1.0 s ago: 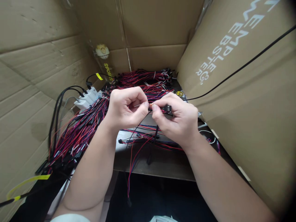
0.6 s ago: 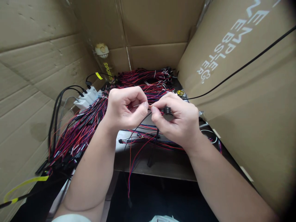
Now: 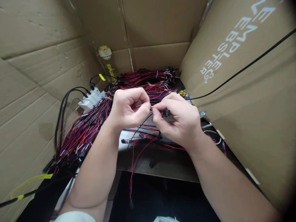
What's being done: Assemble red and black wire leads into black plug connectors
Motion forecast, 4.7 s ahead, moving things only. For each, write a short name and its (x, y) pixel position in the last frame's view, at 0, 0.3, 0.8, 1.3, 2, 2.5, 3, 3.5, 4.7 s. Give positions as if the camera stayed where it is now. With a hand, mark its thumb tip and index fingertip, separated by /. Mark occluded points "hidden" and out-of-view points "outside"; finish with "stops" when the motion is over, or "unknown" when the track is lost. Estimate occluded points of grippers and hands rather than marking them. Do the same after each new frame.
left hand: (151, 106)/(146, 110) (151, 106)/(146, 110) (155, 105)/(149, 110) (156, 108)/(147, 113) (151, 108)/(144, 113) (149, 112)/(151, 111) (149, 113)/(143, 116) (158, 117)/(146, 117) (156, 113)/(149, 115)
right hand: (156, 110)/(154, 117) (157, 110)/(155, 116) (158, 109)/(158, 114) (158, 105)/(158, 111) (156, 107)/(155, 111) (156, 106)/(159, 112) (155, 108)/(158, 115) (153, 111)/(157, 118) (154, 111)/(154, 117)

